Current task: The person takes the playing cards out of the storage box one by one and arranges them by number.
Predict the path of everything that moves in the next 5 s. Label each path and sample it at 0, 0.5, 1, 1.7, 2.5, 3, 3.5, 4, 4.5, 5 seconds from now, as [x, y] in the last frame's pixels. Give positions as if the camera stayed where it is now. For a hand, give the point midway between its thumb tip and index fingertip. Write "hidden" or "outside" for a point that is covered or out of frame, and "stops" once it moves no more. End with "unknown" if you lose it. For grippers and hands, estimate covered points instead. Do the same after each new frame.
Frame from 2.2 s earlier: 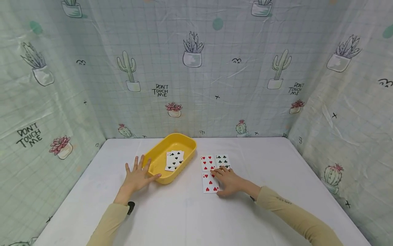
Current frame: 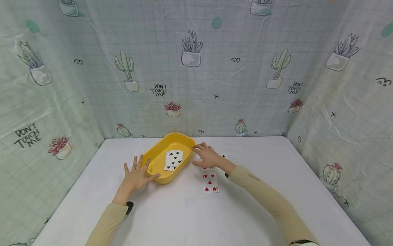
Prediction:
five of spades playing card: [174, 160] [174, 160] [174, 160] [174, 160] [173, 160] [173, 158] [172, 156] [173, 154] [177, 155] [183, 157]
right hand: [190, 156] [177, 152] [172, 153] [169, 159] [169, 160] [169, 158] [168, 156] [168, 152] [172, 152] [178, 156]

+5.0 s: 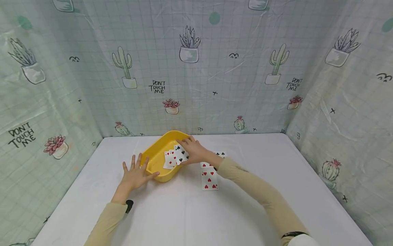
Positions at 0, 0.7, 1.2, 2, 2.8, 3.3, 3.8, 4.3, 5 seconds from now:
five of spades playing card: [181, 154] [202, 161] [216, 168] [229, 173] [224, 178] stops
right hand: [176, 152] [197, 159] [211, 165] [225, 172] [220, 177] unknown

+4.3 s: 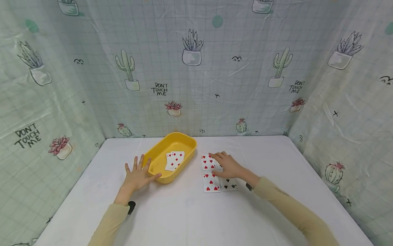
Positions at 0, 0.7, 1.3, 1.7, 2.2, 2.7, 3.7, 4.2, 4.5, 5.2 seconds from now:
five of diamonds playing card: [176, 160] [176, 160] [176, 160] [176, 160] [176, 160] [174, 159] [173, 158] [173, 153] [175, 153] [185, 153]
right hand: [209, 164] [191, 152] [177, 150] [174, 153] [171, 156] [172, 160] [171, 159] [172, 153] [173, 151] [184, 151]

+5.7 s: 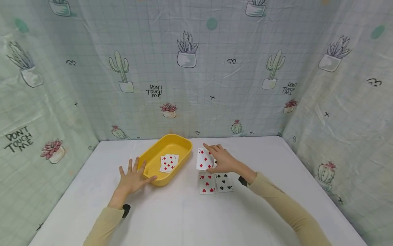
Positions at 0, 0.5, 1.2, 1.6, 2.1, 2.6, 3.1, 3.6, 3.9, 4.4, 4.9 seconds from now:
five of diamonds playing card: [205, 159] [224, 170] [241, 176] [240, 179] stops
right hand: [203, 158] [223, 168] [240, 174] [240, 177] [238, 179] [238, 179] [238, 179] [233, 175] [224, 169] [207, 160] [189, 156]

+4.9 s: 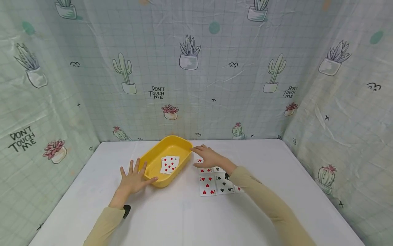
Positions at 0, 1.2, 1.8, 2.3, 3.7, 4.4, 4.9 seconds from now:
seven of diamonds playing card: [170, 164] [170, 164] [168, 164] [167, 163] [166, 158] [176, 160] [187, 173]
right hand: [190, 157] [169, 157] [166, 161] [165, 163] [164, 156] [173, 158] [185, 170]

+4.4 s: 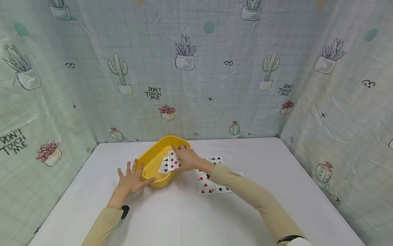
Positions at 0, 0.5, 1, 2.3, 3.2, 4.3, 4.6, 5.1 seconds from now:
seven of diamonds playing card: [174, 161] [185, 173] [196, 181] [210, 207] stops
right hand: [171, 158] [183, 170] [193, 179] [205, 207] [205, 209] [186, 174] [179, 167] [172, 160]

